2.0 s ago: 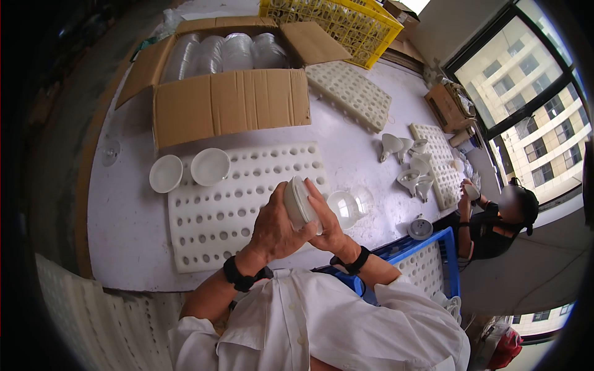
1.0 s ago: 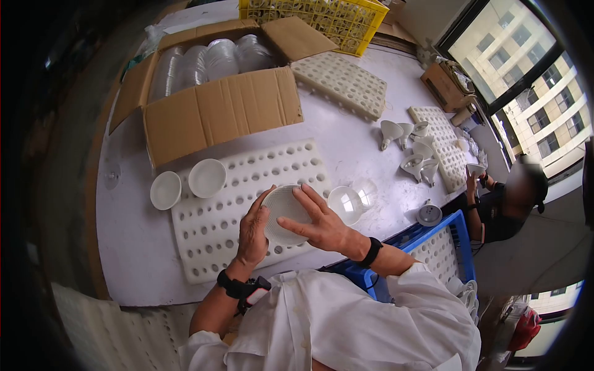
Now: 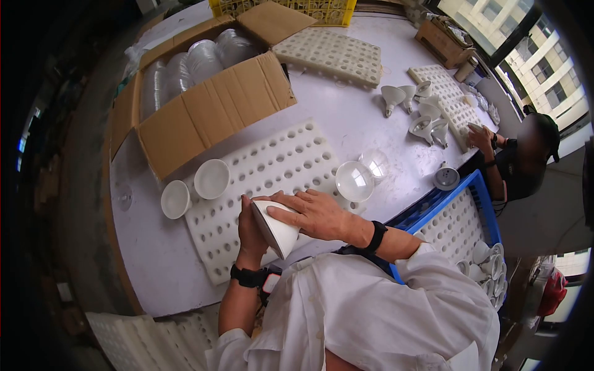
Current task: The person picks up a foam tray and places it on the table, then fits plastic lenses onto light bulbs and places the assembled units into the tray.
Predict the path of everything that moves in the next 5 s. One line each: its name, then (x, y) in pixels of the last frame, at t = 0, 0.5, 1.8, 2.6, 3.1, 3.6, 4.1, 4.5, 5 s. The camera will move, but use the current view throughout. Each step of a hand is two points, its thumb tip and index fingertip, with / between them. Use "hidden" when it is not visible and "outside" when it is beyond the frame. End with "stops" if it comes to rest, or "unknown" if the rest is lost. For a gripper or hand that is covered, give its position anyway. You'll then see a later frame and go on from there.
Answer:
white light bulb: (278, 227) (275, 234) (282, 204) (290, 205) (254, 162) stops
white light bulb: (392, 97) (392, 97) (392, 97) (392, 97) (392, 97) (392, 97) (392, 97) (390, 97) (380, 130)
clear plastic lens: (266, 230) (262, 236) (272, 203) (289, 205) (254, 162) stops
left hand: (241, 197)/(271, 196) (241, 199)/(270, 205) (241, 183)/(249, 176) (281, 202)/(290, 195) (250, 159)/(246, 159) (249, 176)/(250, 184) (259, 212)/(258, 214) (259, 213)/(258, 215) (346, 183)/(334, 169)
right hand: (296, 223)/(268, 211) (292, 230)/(269, 235) (289, 226)/(281, 222) (304, 222)/(301, 197) (381, 170)/(383, 156) (413, 119)/(414, 109) (393, 103)/(399, 107) (382, 107)/(386, 112) (380, 159)/(379, 148)

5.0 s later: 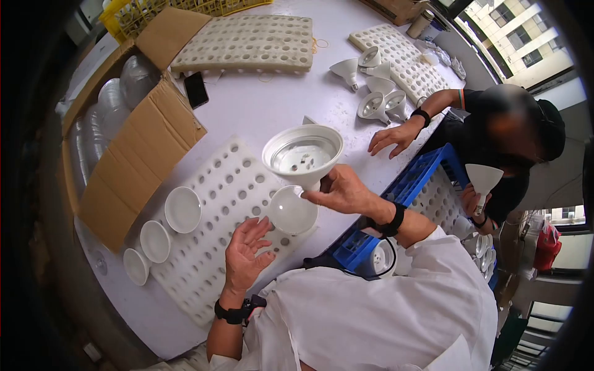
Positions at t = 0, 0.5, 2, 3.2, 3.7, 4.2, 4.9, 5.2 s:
white light bulb: (303, 156) (227, 264) (222, 275) (240, 271) (242, 280) (243, 285) (226, 275) (222, 281)
clear plastic lens: hidden hidden (317, 171) (234, 282) (244, 283) (245, 288) (220, 271) (216, 273)
left hand: (268, 244)/(255, 222) (252, 274)/(250, 258) (243, 286)/(235, 274) (249, 280)/(241, 263) (257, 290)/(227, 256) (257, 290)/(222, 253) (197, 263)/(218, 242) (195, 262)/(230, 248)
right hand: (308, 197)/(307, 178) (280, 276)/(275, 261) (317, 190)/(324, 150) (261, 306)/(228, 251) (261, 292)/(236, 258) (259, 293)/(237, 261) (249, 286)/(224, 244) (240, 288)/(218, 235)

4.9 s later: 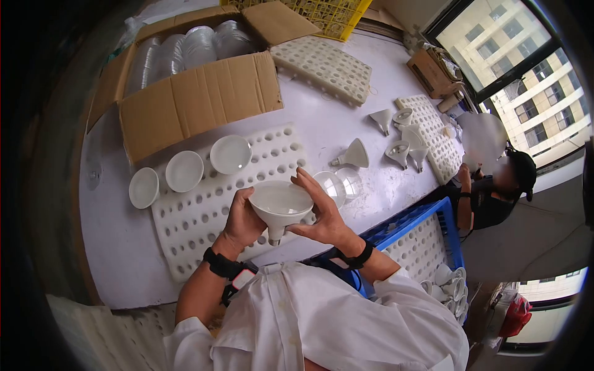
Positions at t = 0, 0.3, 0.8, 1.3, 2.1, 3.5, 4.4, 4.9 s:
white light bulb: (280, 205) (273, 209) (275, 210) (278, 210) (284, 144) (278, 140) stops
white light bulb: (397, 153) (397, 153) (397, 153) (397, 153) (397, 153) (243, 202) (195, 249) (192, 253)
clear plastic lens: (280, 197) (274, 197) (275, 203) (278, 210) (284, 144) (278, 140) stops
left hand: (250, 188)/(275, 182) (246, 189)/(283, 191) (252, 190)/(273, 198) (281, 221)/(271, 185) (288, 147)/(280, 135) (289, 220)/(292, 204) (221, 256)/(215, 246) (215, 262)/(209, 252)
right hand: (288, 229)/(298, 174) (285, 224)/(296, 165) (289, 228)/(287, 198) (286, 217)/(285, 187) (379, 149)/(378, 145) (349, 186)/(352, 178) (355, 140)/(354, 140) (354, 140)/(355, 140)

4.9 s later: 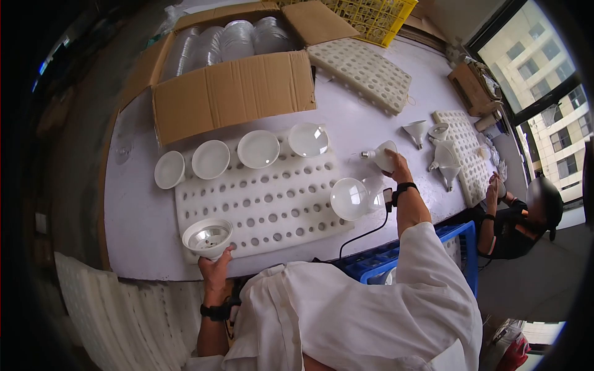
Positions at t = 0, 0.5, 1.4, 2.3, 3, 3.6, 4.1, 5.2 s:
white light bulb: (208, 238) (208, 240) (175, 275) (259, 219) (289, 218) (286, 219) (285, 205) (292, 214)
white light bulb: (383, 156) (340, 140) (172, 213) stops
clear plastic lens: hidden hidden hidden (374, 187) (301, 216) (282, 214) (280, 205) (286, 215)
left hand: (227, 251)/(223, 240) (226, 254)/(221, 243) (193, 287)/(189, 275) (271, 237)/(269, 223) (289, 235)/(281, 211) (280, 240)/(279, 224) (283, 220)/(273, 189) (279, 202)/(285, 184)
right hand: (385, 150)/(386, 150) (347, 149)/(348, 128) (189, 237)/(167, 215) (365, 204)/(378, 176) (304, 255)/(289, 191) (289, 260)/(281, 195) (283, 237)/(285, 189) (286, 232)/(286, 212)

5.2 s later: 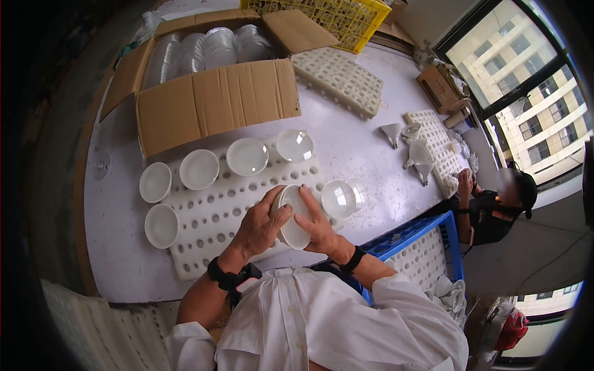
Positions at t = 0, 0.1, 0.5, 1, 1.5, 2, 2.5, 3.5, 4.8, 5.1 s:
white light bulb: (292, 217) (292, 220) (297, 217) (278, 214) (258, 221) (239, 240) (212, 212) stops
white light bulb: (391, 133) (391, 133) (391, 133) (391, 133) (391, 133) (391, 133) (391, 133) (387, 116) (255, 226) (258, 225)
clear plastic lens: (296, 216) (294, 220) (298, 219) (278, 214) (245, 219) (239, 240) (212, 212) stops
left hand: (286, 205)/(285, 188) (284, 206)/(288, 189) (282, 209)/(290, 188) (262, 207)/(266, 188) (230, 211)/(252, 203) (238, 242)/(229, 226) (206, 210)/(200, 207) (285, 222)/(277, 211) (269, 244)/(271, 232) (271, 244)/(275, 234)
right hand: (287, 236)/(292, 215) (290, 237)/(290, 223) (300, 224)/(289, 231) (283, 237)/(292, 219) (264, 248)/(265, 197) (246, 238)/(240, 222) (373, 147)/(375, 139) (383, 129)/(389, 127) (358, 229)/(364, 221) (357, 227)/(365, 210)

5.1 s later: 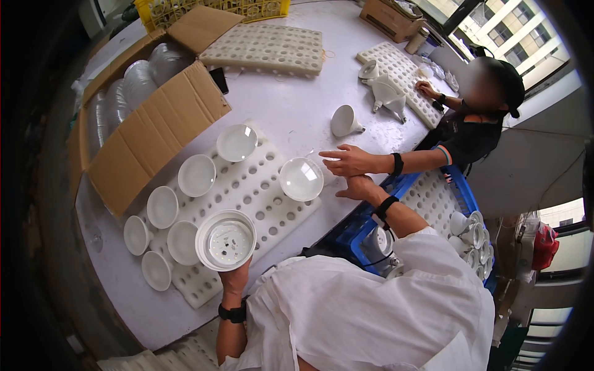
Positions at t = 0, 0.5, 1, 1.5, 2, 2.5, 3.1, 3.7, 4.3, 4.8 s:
white light bulb: (226, 240) (229, 240) (243, 236) (264, 235) (257, 236) (256, 233) (251, 232) (246, 227) (244, 229) (244, 231)
clear plastic lens: hidden (318, 163) (345, 162) (265, 237) (260, 230) (264, 226) (254, 225) (251, 220) (248, 223) (247, 225)
left hand: (247, 252)/(246, 242) (248, 254)/(248, 243) (258, 251)/(253, 238) (268, 247)/(255, 229) (267, 256)/(253, 229) (268, 245)/(243, 210) (245, 230)/(246, 210) (260, 236)/(232, 208) (258, 241)/(228, 210) (237, 239)/(227, 209)
right hand: (339, 196)/(342, 174) (318, 191)/(314, 155) (339, 190)/(349, 143) (290, 273)/(254, 215) (277, 265)/(248, 213) (274, 253)/(253, 212) (267, 255)/(243, 215) (263, 245)/(245, 212) (260, 247)/(244, 217) (258, 249)/(240, 222)

